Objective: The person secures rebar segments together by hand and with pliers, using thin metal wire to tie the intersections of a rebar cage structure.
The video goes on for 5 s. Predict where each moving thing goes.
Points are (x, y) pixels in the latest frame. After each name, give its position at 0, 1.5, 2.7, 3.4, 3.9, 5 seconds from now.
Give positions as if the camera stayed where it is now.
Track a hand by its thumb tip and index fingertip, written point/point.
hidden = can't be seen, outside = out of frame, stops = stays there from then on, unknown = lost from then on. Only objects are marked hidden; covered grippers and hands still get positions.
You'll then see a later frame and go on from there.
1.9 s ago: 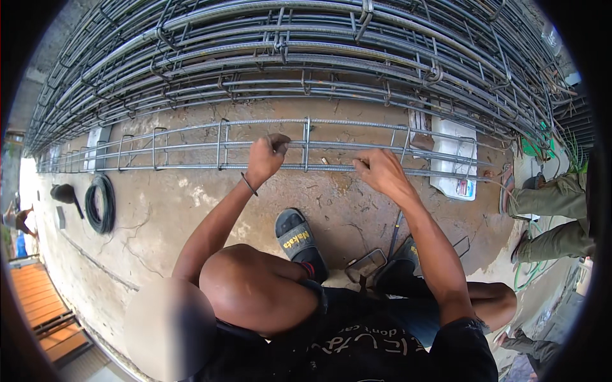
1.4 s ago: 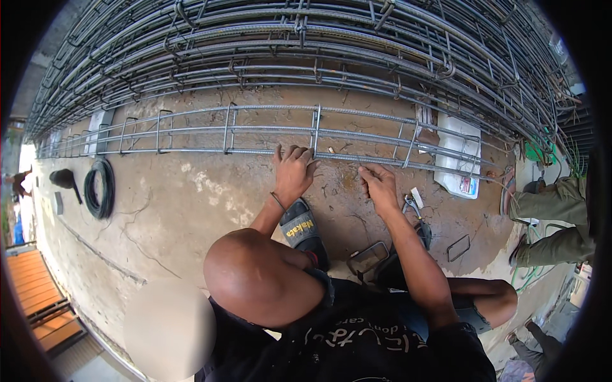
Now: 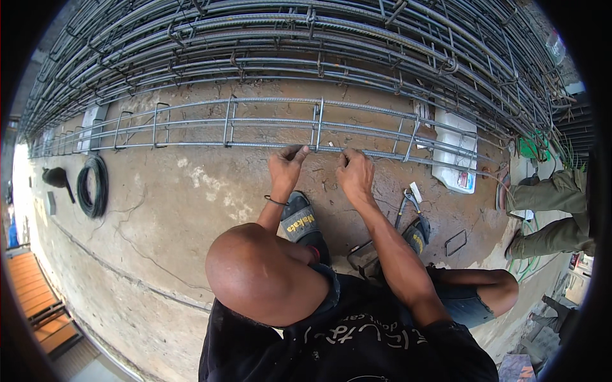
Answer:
blue-handled pliers: (405, 205) (405, 205) (405, 205) (405, 205) (405, 207) (429, 197)
thin metal tie wire: (323, 152) (317, 160) (319, 162) (322, 179) (324, 183) (341, 169)
left hand: (305, 149)/(301, 150) (312, 149)/(319, 156) (317, 151)/(321, 154) (319, 152)/(322, 157) (313, 152)/(320, 155) (320, 156)/(332, 151)
right hand: (344, 158)/(345, 156) (319, 161)/(318, 164) (330, 163)/(330, 159) (327, 203)/(327, 201) (393, 227)/(409, 221) (418, 211)/(426, 204)

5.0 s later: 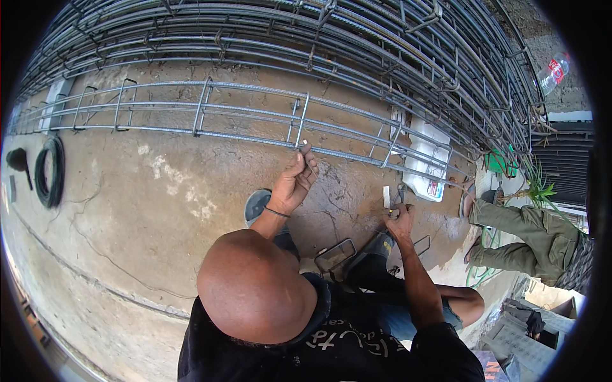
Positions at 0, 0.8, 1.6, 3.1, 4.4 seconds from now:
blue-handled pliers: (401, 202) (335, 175) (332, 170) (348, 154) (355, 157)
left hand: (297, 153)/(309, 149) (301, 157)/(307, 161) (301, 149)/(319, 157) (335, 133)/(338, 143) (334, 135)/(342, 144)
right hand: (387, 216)/(396, 209) (340, 187)/(331, 177) (339, 177)/(329, 175) (375, 167)/(379, 154) (368, 169)/(378, 164)

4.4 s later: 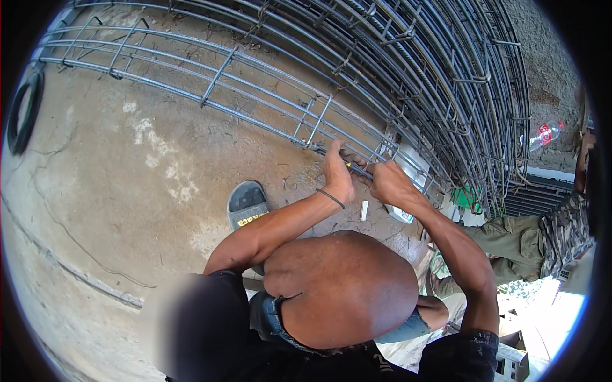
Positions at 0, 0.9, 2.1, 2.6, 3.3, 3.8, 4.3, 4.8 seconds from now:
blue-handled pliers: (354, 167) (345, 177) (490, 76) (478, 41) (449, 260) (423, 265) (304, 232) (323, 237)
thin metal tie wire: hidden hidden (464, 165) (484, 184) (433, 274) (446, 270) (458, 266) (442, 262)
right hand: (362, 181)/(372, 178) (355, 187)/(352, 197) (475, 188)/(457, 179) (486, 218)/(492, 211) (414, 300)/(412, 282) (422, 294)/(410, 286) (457, 284)/(450, 284) (446, 277)/(443, 277)

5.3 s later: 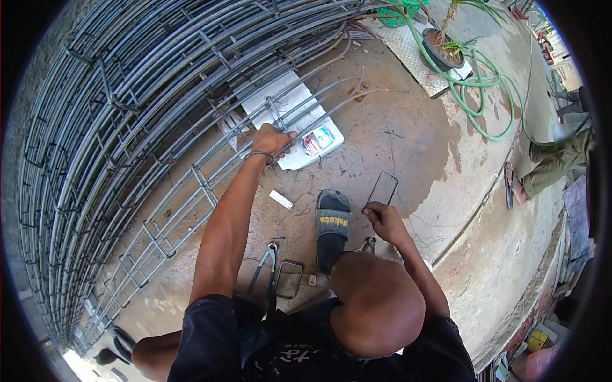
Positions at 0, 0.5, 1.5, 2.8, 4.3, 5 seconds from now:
thin metal tie wire: (352, 207) (330, 188) (335, 188) (353, 177) (325, 164) (324, 123)
left hand: (296, 132)/(286, 145) (292, 131)/(286, 147) (280, 130)/(279, 123) (274, 128)/(269, 125) (272, 136)/(279, 129) (269, 123)/(261, 127)
right hand: (368, 212)/(367, 211) (344, 199)/(347, 198) (359, 208)/(359, 208) (370, 189)/(370, 186) (335, 162)/(335, 168) (339, 131)/(335, 128)

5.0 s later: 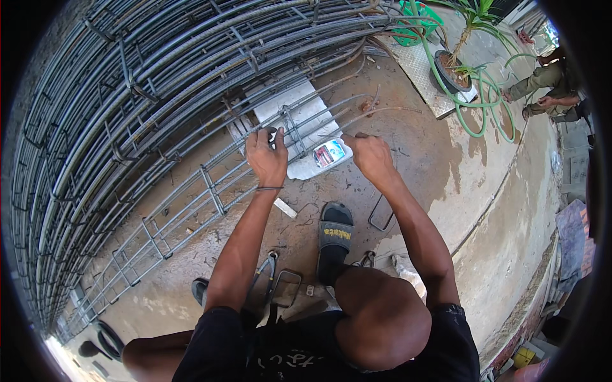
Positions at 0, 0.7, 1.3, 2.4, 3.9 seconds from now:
thin metal tie wire: (337, 138) (306, 153) (308, 154) (302, 158) (291, 155)
left hand: (282, 133)/(273, 135) (298, 161)/(300, 162) (301, 154)/(303, 157) (295, 149)/(294, 149) (309, 141)/(302, 140)
right hand: (351, 147)/(347, 143) (314, 143)/(313, 141) (309, 147)/(312, 155) (307, 166)/(306, 162) (288, 172)/(288, 168)

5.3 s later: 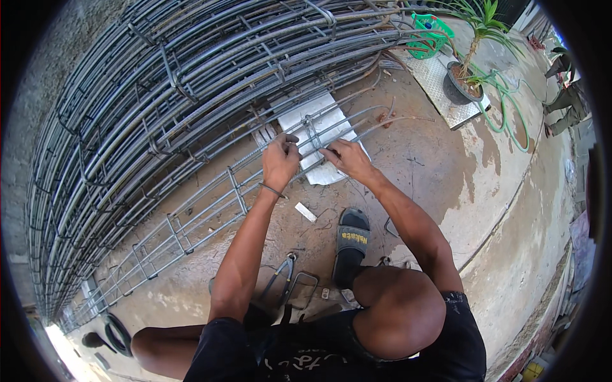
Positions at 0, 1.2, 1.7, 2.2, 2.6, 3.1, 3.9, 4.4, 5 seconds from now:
blue-handled pliers: (284, 272) (288, 276) (357, 185) (385, 152) (358, 149) (350, 148) (348, 146) (354, 143) (351, 141)
left hand: (293, 145)/(295, 142) (296, 263)/(292, 257) (339, 140)/(342, 117) (321, 180)/(329, 176) (328, 161)/(338, 161) (329, 159)/(333, 158) (348, 132)/(352, 130) (348, 134)/(356, 133) (350, 134)/(349, 139)
right hand: (322, 152)/(331, 150) (390, 172)/(385, 168) (364, 197)/(360, 144) (397, 154)/(397, 142) (376, 150)/(368, 132) (367, 145)/(365, 135) (365, 151)/(376, 140) (390, 138)/(397, 133) (393, 153)/(385, 118)

